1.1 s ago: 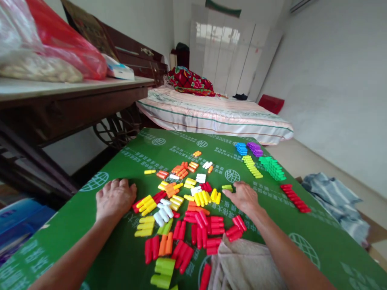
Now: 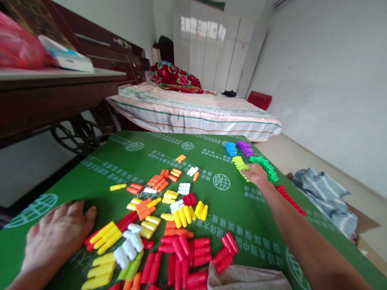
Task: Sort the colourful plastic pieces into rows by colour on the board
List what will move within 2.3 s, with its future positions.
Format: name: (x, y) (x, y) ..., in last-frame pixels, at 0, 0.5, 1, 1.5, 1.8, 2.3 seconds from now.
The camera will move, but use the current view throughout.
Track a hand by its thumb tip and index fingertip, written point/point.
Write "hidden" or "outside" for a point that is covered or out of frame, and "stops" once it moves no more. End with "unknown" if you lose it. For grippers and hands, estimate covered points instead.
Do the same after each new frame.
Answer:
small lime green plastic piece: (246, 174) (245, 174) (247, 179) (250, 186) stops
lime green two-prong piece: (131, 267) (131, 267) (131, 267) (131, 267) (145, 270) (150, 258)
orange two-prong piece: (133, 284) (133, 284) (133, 284) (133, 284) outside outside
left hand: (91, 204)/(81, 203) (95, 204)/(84, 204) (96, 210)/(87, 209) (95, 214)/(90, 212) stops
right hand: (242, 171)/(246, 172) (241, 170)/(246, 171) (226, 180)/(228, 174) (132, 286)/(141, 286) (150, 273)/(153, 275) (150, 269)/(157, 264)

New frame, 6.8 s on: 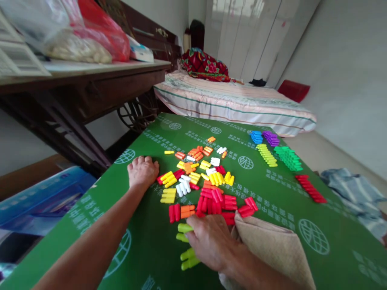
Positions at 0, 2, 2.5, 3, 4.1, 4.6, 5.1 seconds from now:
wide lime green plastic piece: (184, 233) (265, 143) stops
wide lime green plastic piece: (189, 259) hidden hidden hidden (191, 261) (271, 171) hidden
right hand: (188, 233)/(190, 235) (263, 144)/(265, 141) (262, 145)/(265, 142) (266, 141)/(267, 140) (196, 269)/(193, 259) (269, 175)/(270, 172) unknown

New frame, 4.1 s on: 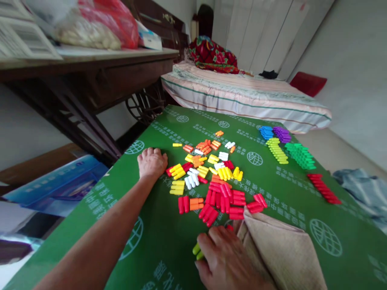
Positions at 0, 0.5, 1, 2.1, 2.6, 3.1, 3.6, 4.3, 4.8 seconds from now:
wide lime green plastic piece: (198, 251) (281, 168) hidden (275, 146) stops
yellow three-prong piece: (177, 172) (177, 172) (177, 172) (177, 172) (177, 172) (176, 171) (179, 182) (175, 189) (176, 194)
red plastic piece: (169, 172) (169, 172) (169, 172) (169, 172) (169, 172) hidden hidden hidden (163, 188)
left hand: (165, 154)/(159, 153) (166, 151)/(158, 151) (164, 149)/(155, 150) (165, 149)/(156, 150) (163, 153)/(157, 152) (175, 165)/(174, 163) (179, 182)/(180, 177) (176, 189)/(176, 182) (173, 205)/(173, 194)
right hand: (203, 259)/(200, 249) (278, 171)/(280, 169) unknown

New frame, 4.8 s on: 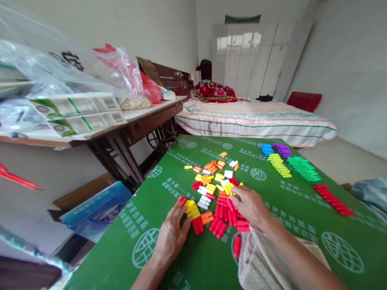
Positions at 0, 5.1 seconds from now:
red plastic piece: (181, 202) (186, 215)
right hand: (233, 196)/(229, 197) (280, 187)/(279, 182)

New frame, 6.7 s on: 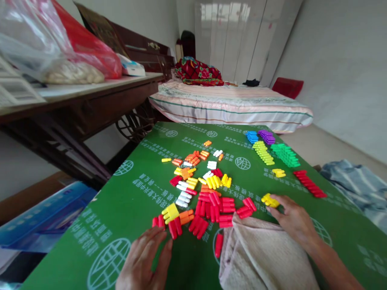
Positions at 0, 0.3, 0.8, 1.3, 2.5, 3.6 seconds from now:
yellow three-prong piece: (270, 201) (268, 202) (269, 202) hidden (284, 199) (284, 199)
small yellow plastic piece: hidden hidden hidden (230, 189) (282, 177) (281, 175)
yellow plastic piece: (226, 181) (226, 181) (226, 181) (226, 181) (228, 178) (257, 184)
left hand: (170, 247)/(168, 233) (198, 185)/(201, 185) (204, 184)/(201, 179) (228, 193)/(224, 199) (223, 181)/(223, 176) (251, 182)/(251, 184)
right hand: (269, 206)/(268, 198) (270, 208)/(266, 200) (269, 209)/(266, 201) (256, 205)/(251, 195) (281, 179)/(284, 183) (275, 180)/(272, 177)

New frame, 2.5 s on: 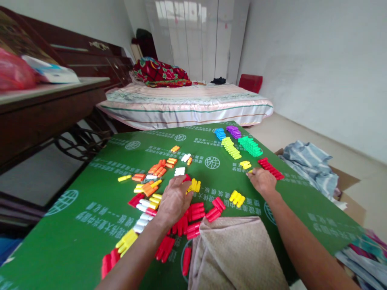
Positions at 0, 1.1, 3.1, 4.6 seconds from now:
yellow plastic piece: (195, 186) (222, 186) (238, 200) (232, 200)
yellow two-prong piece: hidden hidden (149, 190) (177, 199)
left hand: (190, 191)/(191, 185) (218, 185)/(219, 186) (97, 289)/(104, 271) (168, 209)/(166, 209)
right hand: (248, 173)/(252, 176) (242, 177)/(240, 173) (244, 205)/(232, 195) (180, 208)/(182, 198)

